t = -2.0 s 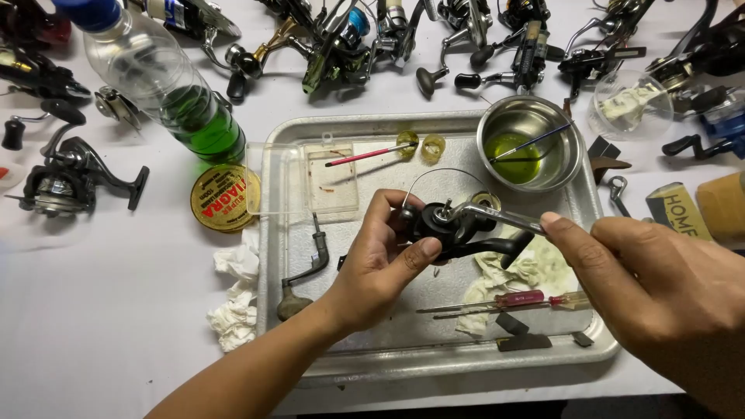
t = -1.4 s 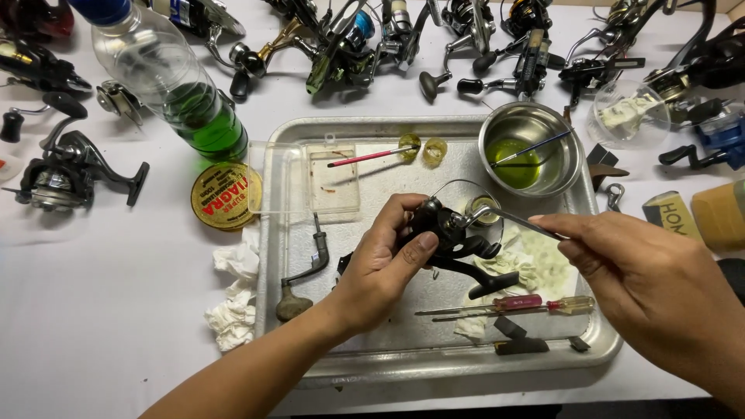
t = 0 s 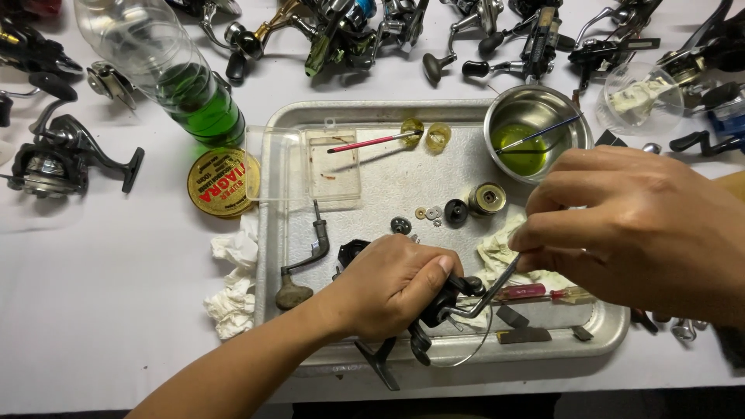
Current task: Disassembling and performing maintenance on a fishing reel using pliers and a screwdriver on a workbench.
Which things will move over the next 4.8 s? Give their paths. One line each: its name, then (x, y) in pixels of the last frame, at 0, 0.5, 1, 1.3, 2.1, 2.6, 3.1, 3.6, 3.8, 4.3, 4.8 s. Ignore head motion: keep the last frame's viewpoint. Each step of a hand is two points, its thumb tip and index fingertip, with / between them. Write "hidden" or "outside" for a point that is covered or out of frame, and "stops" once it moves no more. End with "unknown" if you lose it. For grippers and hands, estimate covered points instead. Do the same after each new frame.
black spinning reel body: (428, 303) (400, 277) (367, 255) (376, 245) (408, 205) (409, 203) (400, 189) (397, 183) (394, 180) (390, 172) (382, 170)
silver offset ring wrench: (518, 258) (500, 259) (425, 315) (405, 321) (660, 248) (641, 239) (638, 236) (637, 238) (636, 240) (641, 247) (650, 257)
left hand: (447, 265)/(446, 297) (388, 221)/(430, 238) (317, 223)/(374, 222) (332, 231)/(375, 217) (372, 166)/(387, 180) (380, 172)/(388, 179) (378, 175)/(391, 153) (388, 187)/(393, 151) (388, 188)/(393, 146) (378, 170)/(384, 145) (367, 160)/(367, 143)
right hand: (517, 256)/(527, 248) (505, 263)/(506, 254) (427, 317)/(432, 329) (402, 339)/(390, 367) (661, 264)/(647, 247) (646, 256)/(647, 240) (639, 251)/(646, 242) (649, 257)/(643, 231) (649, 252)/(638, 225) (551, 220)/(554, 201) (508, 194)/(507, 186)

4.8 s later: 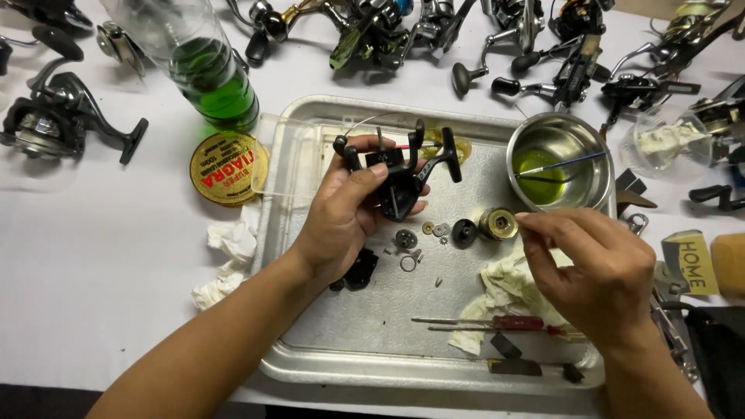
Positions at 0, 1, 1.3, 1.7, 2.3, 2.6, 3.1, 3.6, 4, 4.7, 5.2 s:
black spinning reel body: (396, 180) (405, 187) (402, 186) (402, 187) (406, 192) (413, 196) (422, 204) (419, 199) (416, 198) (415, 201) (403, 191)
left hand: (383, 170)/(384, 149) (388, 177)/(404, 162) (386, 174)/(396, 158) (379, 167)/(412, 160) (383, 174)/(388, 166) (394, 180)/(400, 177) (405, 189)/(401, 188) (405, 194)/(403, 181) (398, 187)/(399, 177) (391, 183)/(400, 178) (379, 177)/(385, 165)
right hand: (522, 223)/(523, 216) (492, 238)/(493, 229) (488, 242)/(490, 233) (485, 247)/(488, 237) (477, 254)/(480, 244) (451, 278)/(446, 258) (442, 283)/(443, 273) (446, 288)/(433, 271) (452, 279)/(453, 266) (461, 267)/(469, 262) (479, 244)/(486, 249)

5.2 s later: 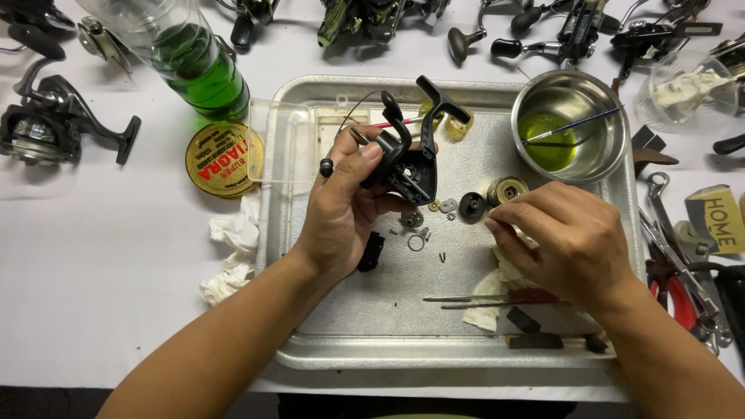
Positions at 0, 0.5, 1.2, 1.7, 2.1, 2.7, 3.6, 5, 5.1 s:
black spinning reel body: (403, 164) (405, 164) (404, 165) (404, 165) (403, 164) (402, 163) (384, 154) (450, 213) (451, 214)
small round grey gear: (412, 218) (412, 218) (412, 218) (412, 218) (412, 218) (412, 218) (404, 219) (472, 225) (471, 224)
left hand: (376, 151)/(382, 139) (376, 153)/(383, 141) (376, 155)/(383, 140) (376, 155)/(383, 140) (376, 155)/(383, 140) (377, 155)/(379, 143) (362, 146)/(361, 143) (439, 202)/(440, 194) (441, 202)/(441, 193)
right hand: (487, 214)/(494, 219) (493, 213)/(503, 218) (490, 216)/(498, 222) (488, 216)/(498, 223) (488, 217)/(498, 222) (487, 218)/(497, 222) (407, 215)/(426, 224) (479, 222)/(485, 218) (477, 223)/(482, 219)

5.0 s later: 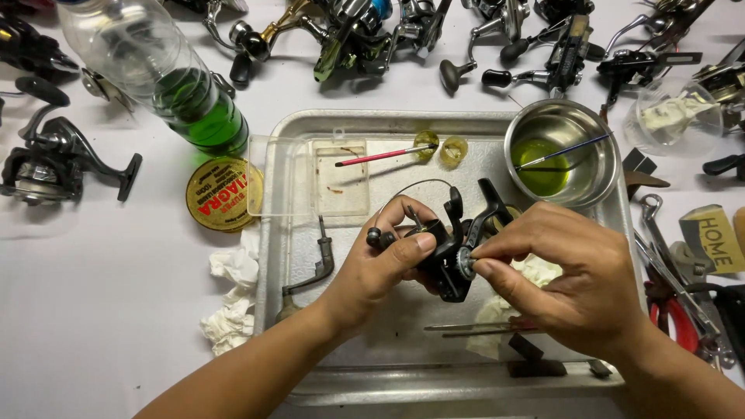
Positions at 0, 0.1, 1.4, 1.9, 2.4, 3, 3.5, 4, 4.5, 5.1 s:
black spinning reel body: (443, 250) (445, 251) (443, 252) (442, 253) (447, 254) (450, 256) (451, 255) (451, 254) (452, 254) (457, 264)
small round grey gear: (466, 263) (464, 262) (458, 261) (457, 262) (462, 263) (461, 269) (463, 266) (463, 264) (465, 263) (484, 273)
left hand: (432, 242)/(434, 229) (434, 241)/(434, 228) (437, 236)/(433, 229) (437, 236)/(434, 230) (438, 236)/(437, 234) (440, 239)/(439, 236) (439, 237)/(440, 238) (440, 243)/(438, 235) (443, 245)/(439, 237) (444, 253)/(453, 247)
right hand: (472, 262)/(478, 257) (471, 262)/(476, 258) (470, 257)/(468, 254) (472, 258)/(467, 253) (478, 255)/(474, 255) (473, 259)/(475, 259) (476, 259)/(476, 256) (479, 254)/(477, 256) (480, 254)/(476, 254) (491, 271)/(490, 264)

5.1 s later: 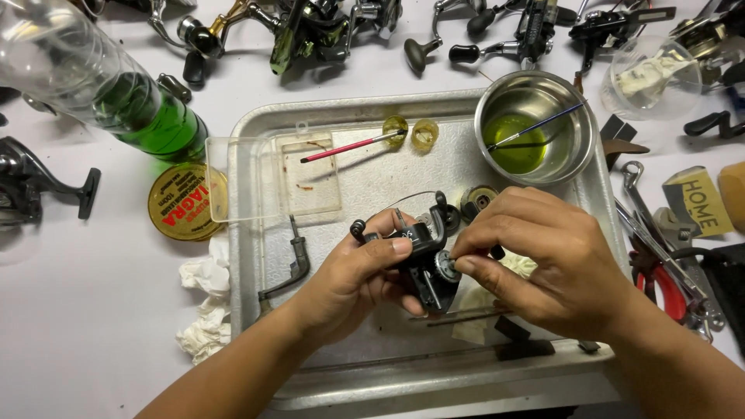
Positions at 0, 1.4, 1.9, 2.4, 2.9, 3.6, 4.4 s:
black spinning reel body: (427, 256) (427, 251) (428, 252) (429, 245) (427, 245) (426, 243) (415, 245)
small round grey gear: (447, 265) (438, 260) (443, 262) (446, 256) (442, 261) (440, 258) (425, 262)
left hand: (411, 246)/(423, 238) (414, 238)/(418, 237) (411, 238)/(417, 241) (407, 233)/(415, 237) (407, 235)/(419, 236) (407, 236)/(413, 229) (410, 246)/(428, 213)
right hand: (456, 262)/(456, 254) (443, 252)/(448, 247) (447, 257)/(452, 252) (455, 248)/(457, 246) (446, 255)/(452, 249) (445, 251)/(453, 245) (432, 253)/(438, 250)

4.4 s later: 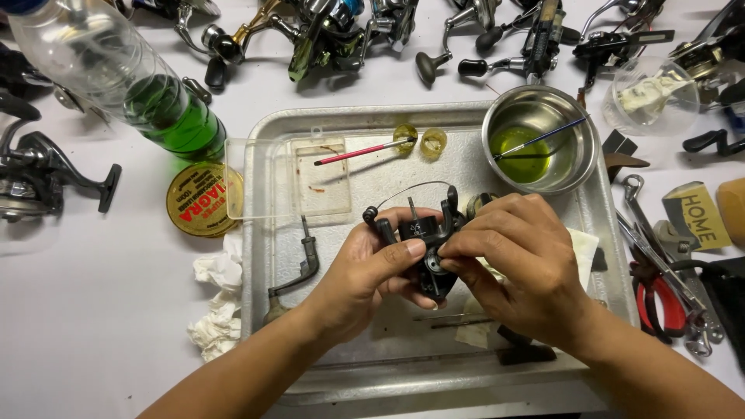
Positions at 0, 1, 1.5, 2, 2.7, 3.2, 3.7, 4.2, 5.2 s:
black spinning reel body: (425, 247) (419, 243) (422, 240) (425, 234) (423, 232) (432, 234) (429, 243) (436, 239) (399, 209)
small round grey gear: (435, 262) (436, 260) (436, 260) (428, 241) (437, 247) (439, 249) (442, 251) (444, 253) (410, 218)
left hand: (421, 247)/(437, 218) (435, 276)/(436, 226) (424, 247)/(426, 215) (412, 223)/(439, 226) (422, 253)/(421, 200) (446, 261)/(428, 207) (440, 271)/(423, 231) (408, 231)/(423, 211) (370, 205)/(383, 181)
right hand: (442, 253)/(448, 251) (442, 266)/(441, 261) (456, 258)/(444, 237) (442, 262)/(455, 232) (467, 233)/(479, 165) (457, 245)/(486, 166) (453, 258)/(493, 176) (476, 224)/(485, 170) (506, 276)/(512, 267)

